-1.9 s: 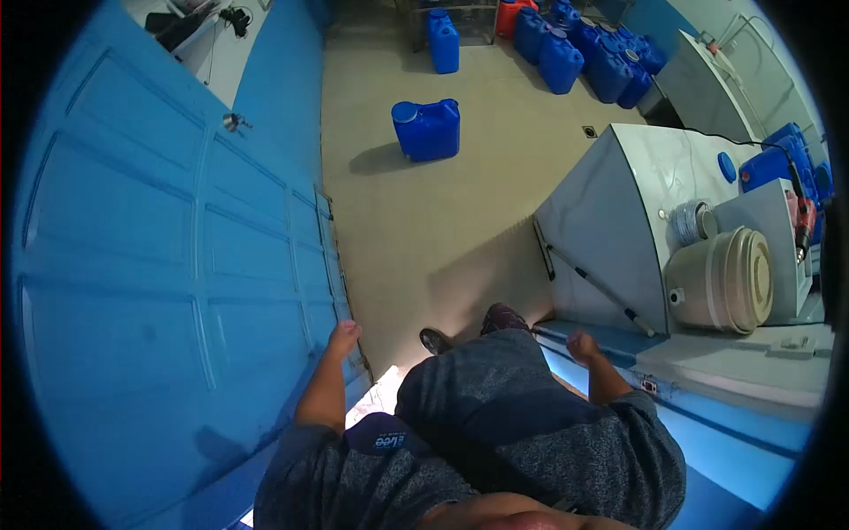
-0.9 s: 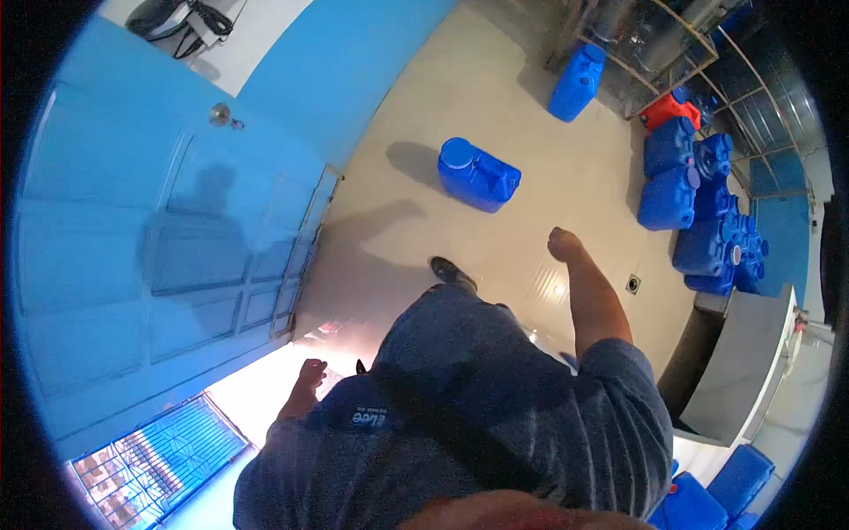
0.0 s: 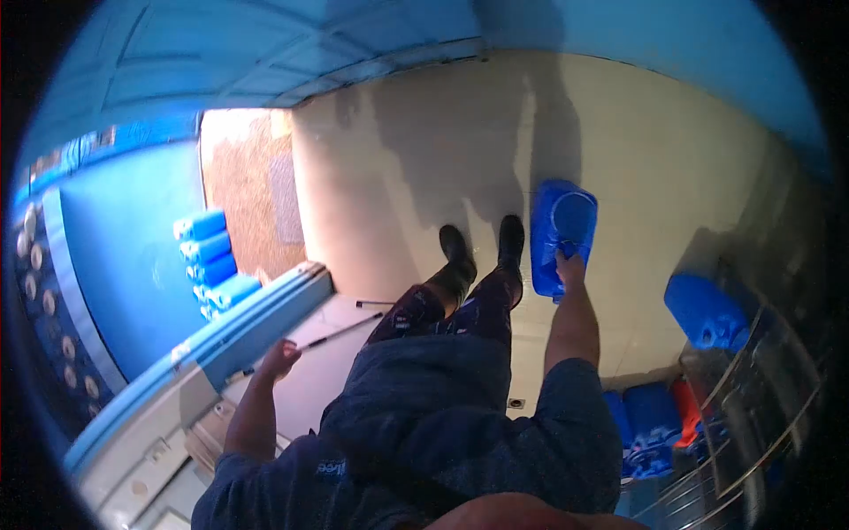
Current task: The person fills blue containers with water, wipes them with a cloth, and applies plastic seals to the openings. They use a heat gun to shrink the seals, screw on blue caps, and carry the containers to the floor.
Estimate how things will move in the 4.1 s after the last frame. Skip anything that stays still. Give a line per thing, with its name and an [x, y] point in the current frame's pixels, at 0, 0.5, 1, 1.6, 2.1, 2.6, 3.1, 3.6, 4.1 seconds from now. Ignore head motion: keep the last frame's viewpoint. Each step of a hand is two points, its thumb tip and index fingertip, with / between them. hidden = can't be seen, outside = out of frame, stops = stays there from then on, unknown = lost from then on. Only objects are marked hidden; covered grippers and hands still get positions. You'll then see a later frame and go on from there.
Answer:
blue jerrycan with blue cap: [562, 236] [541, 231] [353, 139] [218, 158] [207, 202] [210, 260] [202, 287] [195, 281] hidden
left hand: [300, 352]/[294, 345] [275, 323]/[275, 319] [219, 291]/[223, 294] [176, 305]/[177, 306] [232, 365]/[233, 368] [229, 389]/[228, 390] [236, 393]/[235, 394] [181, 290]/[181, 290] [184, 180]/[186, 175]
right hand: [555, 249]/[566, 253] [532, 241]/[548, 236] [343, 188]/[363, 178] [216, 166]/[221, 156] [207, 203]/[210, 193] [213, 260]/[216, 254] [207, 280]/[209, 275] [207, 247]/[211, 244] [258, 267]/[259, 269]

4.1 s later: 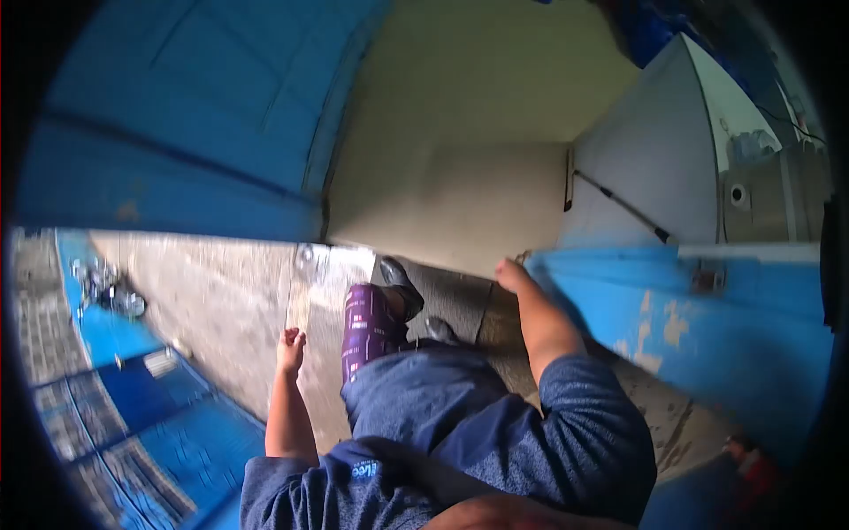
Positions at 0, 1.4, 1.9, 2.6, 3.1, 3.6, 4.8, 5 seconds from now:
left hand: [302, 333]/[299, 330] outside outside [711, 45]/[713, 46] [793, 162]/[793, 163] unknown
right hand: [497, 272]/[499, 276] [738, 14]/[742, 18] unknown

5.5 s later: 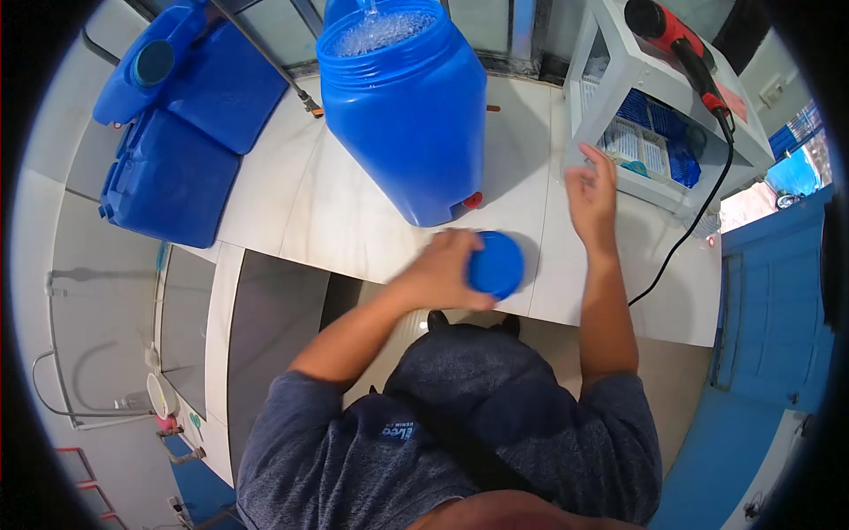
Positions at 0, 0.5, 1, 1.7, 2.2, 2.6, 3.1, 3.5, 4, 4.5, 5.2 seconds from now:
round blue screw cap: [494, 264] [317, 53] [383, 27] [384, 34] [387, 23] stops
printed plastic shrink seal: hidden hidden hidden hidden hidden hidden hidden [566, 205] [505, 268] outside [378, 45]
left hand: [483, 302]/[471, 240] [331, 104]/[294, 36] [406, 52]/[370, 17] [366, 57]/outside [360, 59]/outside [339, 172]/[321, 148] [543, 237]/[537, 207] [578, 201]/[577, 197] [432, 258]/[492, 174] outside [398, 27]/outside
right hand: [570, 172]/[580, 148] [539, 60]/[541, 36] [434, 2]/outside outside/[442, 4] [626, 153]/[630, 144] [595, 131]/[600, 123] [638, 107]/[641, 106] [595, 240]/[601, 234] [603, 264]/[578, 221] outside outside

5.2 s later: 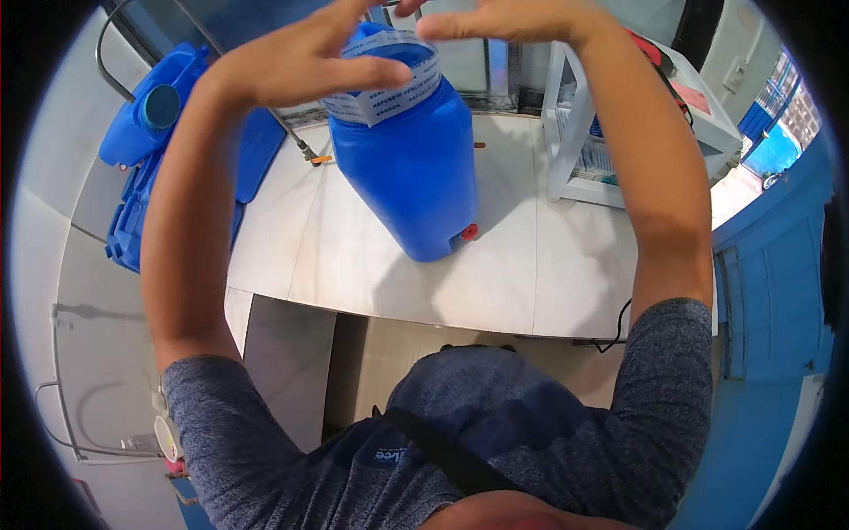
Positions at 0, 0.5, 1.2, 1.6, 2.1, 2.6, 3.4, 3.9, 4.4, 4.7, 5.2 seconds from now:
printed plastic shrink seal: [385, 95] [409, 101] [410, 100] [410, 100] [402, 100] [403, 100] [402, 101] [392, 105] [389, 100] [395, 106] [379, 110]
red and black heat gun: [650, 56] [635, 51] [724, 93] [737, 128] [706, 69] [678, 60] [674, 56] [669, 59] [658, 74] [653, 90] [659, 66]
left hand: [401, 80]/outside [409, 115]/[429, 36] [385, 126]/[445, 49] [386, 120]/[445, 52] [381, 120]/[443, 51] [385, 127]/[435, 42] [397, 116]/[435, 35] [384, 106]/[411, 21] [381, 115]/[404, 30] [409, 103]/[389, 18] [401, 36]/[381, 40]
right hand: [428, 35]/[422, 21] [635, 74]/[649, 80] [708, 104]/[693, 88] [758, 217]/[729, 140] [777, 173]/[734, 93] [750, 165]/[714, 85] [731, 135]/[693, 90] [747, 125]/[694, 82] [742, 137]/[689, 91] [741, 138]/[682, 96] [738, 136]/[680, 94]

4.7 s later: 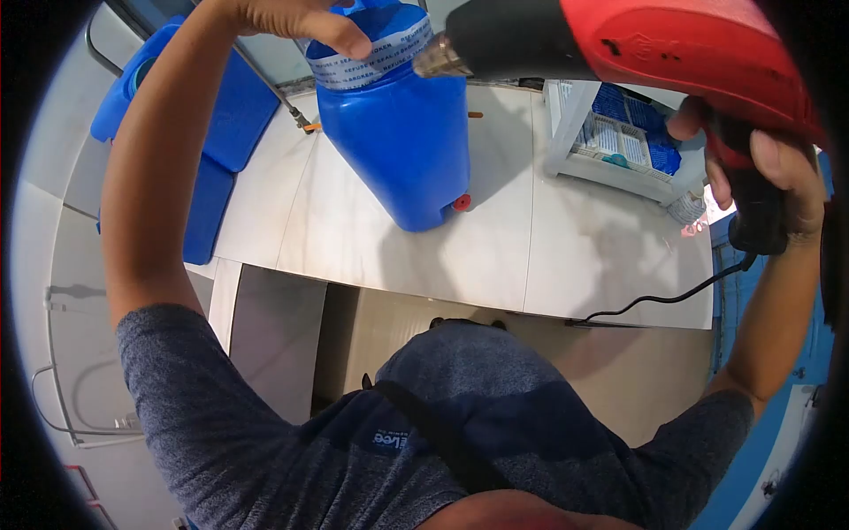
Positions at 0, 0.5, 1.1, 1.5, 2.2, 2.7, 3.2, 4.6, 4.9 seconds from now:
red and black heat gun: [663, 50] [675, 28] [656, 18] [655, 32] [665, 10] [683, 5] [686, 7] [701, 77] [707, 86]
left hand: [392, 58]/outside outside/[372, 2] outside outside outside outside [428, 7]/outside [349, 58]/outside [433, 33]/[394, 9]
right hand: [759, 118]/[694, 69] [756, 114]/[692, 68] [742, 103]/[671, 66] [753, 131]/[683, 72] [754, 97]/[688, 51] [746, 54]/[682, 40] outside [735, 119]/[692, 96] [742, 133]/[705, 107]

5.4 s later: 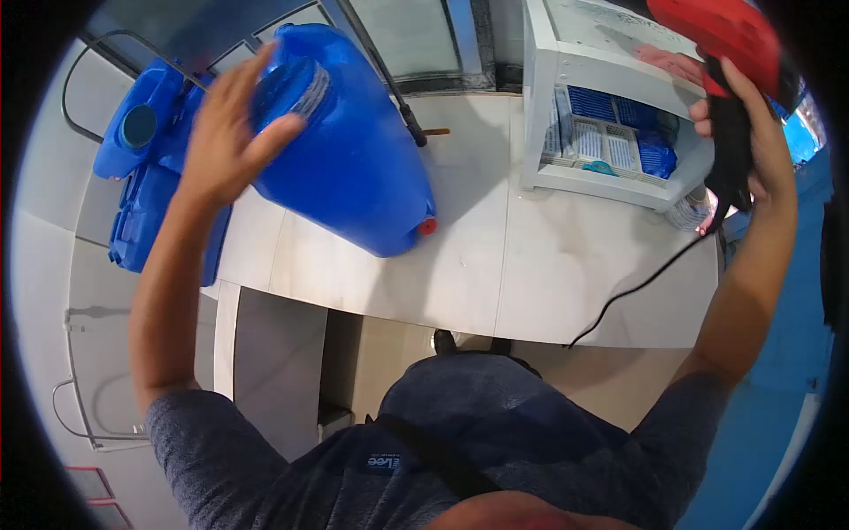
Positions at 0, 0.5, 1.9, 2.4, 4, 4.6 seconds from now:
round blue screw cap: [284, 93] [284, 93] [285, 102] [304, 98] hidden hidden
printed plastic shrink seal: [312, 95] [312, 95] [301, 127] [301, 137] hidden hidden
red and black heat gun: [727, 46] outside [614, 34] [614, 34] [614, 34] hidden
pink cloth: [667, 62] hidden [656, 55] [334, 55] hidden hidden
left hand: [302, 138]/[271, 48] [282, 141]/[271, 53] [313, 64]/[295, 60] [307, 72]/[289, 63] unknown
right hand: [722, 65]/[699, 73] [579, 28]/[608, 37] [680, 10]/[647, 11] [334, 63]/[316, 66] unknown

